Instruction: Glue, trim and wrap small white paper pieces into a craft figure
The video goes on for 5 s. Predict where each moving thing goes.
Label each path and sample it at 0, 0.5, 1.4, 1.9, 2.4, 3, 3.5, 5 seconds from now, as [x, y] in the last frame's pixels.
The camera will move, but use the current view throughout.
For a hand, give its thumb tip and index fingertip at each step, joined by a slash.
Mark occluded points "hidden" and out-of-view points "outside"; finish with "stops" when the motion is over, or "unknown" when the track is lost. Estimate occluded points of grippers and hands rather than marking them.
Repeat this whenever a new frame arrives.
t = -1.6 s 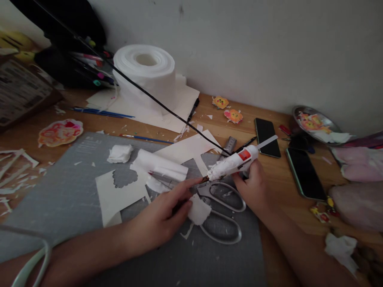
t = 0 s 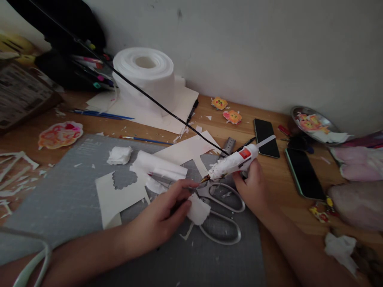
white hot glue gun: [235, 161] [235, 161] [246, 137] [247, 135] [250, 134] [234, 136] [229, 133] [229, 133]
small white layered paper cutout: [199, 210] [200, 214] [200, 214] [200, 215] [200, 213] [200, 212] [200, 221] [199, 202]
left hand: [190, 202]/[199, 188] [190, 207]/[202, 200] [192, 206]/[203, 199] [192, 208]/[204, 201] [191, 206]/[202, 193] [191, 204]/[203, 185] [191, 211]/[210, 195] [196, 192]/[196, 192]
right hand: [235, 170]/[238, 162] [235, 170]/[237, 163] [241, 159]/[243, 152] [239, 159]/[242, 147] [245, 156]/[246, 148] [243, 156]/[245, 145] [213, 197]/[209, 189] [209, 200]/[214, 203]

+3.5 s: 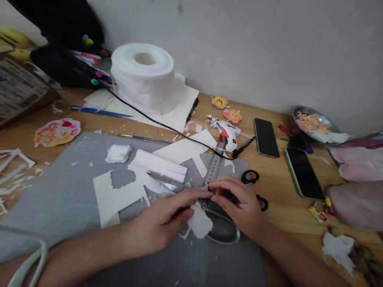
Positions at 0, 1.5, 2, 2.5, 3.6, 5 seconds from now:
small white layered paper cutout: [200, 221] [198, 202] [196, 205] [199, 204] [199, 207] [200, 211]
left hand: [190, 211]/[209, 195] [196, 191]/[196, 191] [195, 196]/[193, 197] [196, 199]/[192, 196] [196, 195]/[194, 200] [197, 200]/[204, 191]
right hand: [213, 196]/[209, 188] [209, 199]/[214, 203] [204, 220]/[205, 217] [205, 198]/[210, 202] [203, 201]/[208, 202] [202, 206]/[205, 205]

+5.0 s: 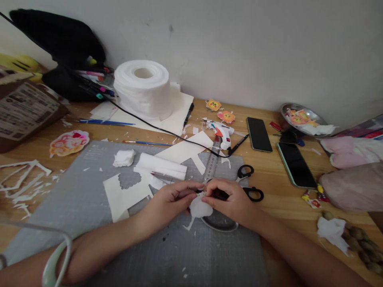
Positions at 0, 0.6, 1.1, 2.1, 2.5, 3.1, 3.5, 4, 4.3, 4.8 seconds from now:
white hot glue gun: [223, 132] [223, 132] [223, 132] [223, 132] [223, 132] [223, 132] [223, 132] [221, 129] [234, 115] [301, 99]
small white layered paper cutout: [201, 206] [201, 206] [200, 201] [196, 184] [197, 187] [200, 193] [199, 192] [199, 193] [196, 191] [197, 189]
left hand: [198, 197]/[204, 188] [202, 197]/[205, 197] [204, 191]/[201, 189] [198, 181]/[197, 182] [199, 186]/[191, 183] [202, 187]/[197, 189] [202, 187]/[194, 189] [201, 190]/[193, 184] [203, 190]/[189, 180] [193, 181]/[189, 184]
right hand: [203, 202]/[206, 200] [200, 196]/[206, 194] [198, 194]/[207, 189] [207, 183]/[210, 178] [211, 178]/[213, 178] [219, 177]/[216, 171] [225, 164]/[219, 163] [216, 128]/[218, 133] [228, 133]/[227, 136] [274, 119]/[279, 118]

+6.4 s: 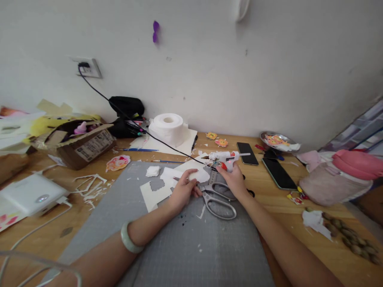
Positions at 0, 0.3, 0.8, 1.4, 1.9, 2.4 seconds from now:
small white layered paper cutout: [201, 175] [201, 174] [200, 180] [196, 185] [194, 183] [194, 182]
left hand: [198, 179]/[198, 172] [199, 179]/[201, 175] [203, 181]/[194, 183] [198, 187]/[192, 181] [193, 186]/[190, 185] [192, 186]/[190, 184]

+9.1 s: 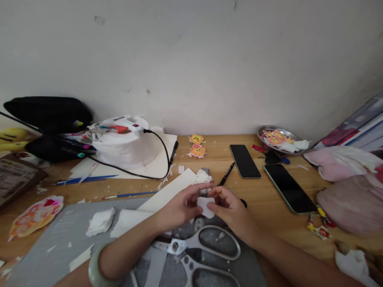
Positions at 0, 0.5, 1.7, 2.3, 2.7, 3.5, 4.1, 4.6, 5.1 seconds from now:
small white layered paper cutout: [206, 206] [200, 195] [189, 192] [188, 187] [184, 172] [186, 173] stops
large silver-handled scissors: [185, 250] [185, 250] [187, 250] [197, 219] [205, 196] [203, 195] [210, 191] stops
left hand: [207, 212]/[212, 186] [203, 194]/[201, 199] [189, 191]/[184, 189] [189, 185]/[187, 184] [182, 167]/[184, 178] [191, 178]/[190, 181] [189, 182]/[191, 185] [191, 183]/[190, 173] [191, 180]/[191, 168]
right hand: [207, 205]/[207, 198] [201, 233]/[203, 214] [208, 282]/[211, 258] unknown

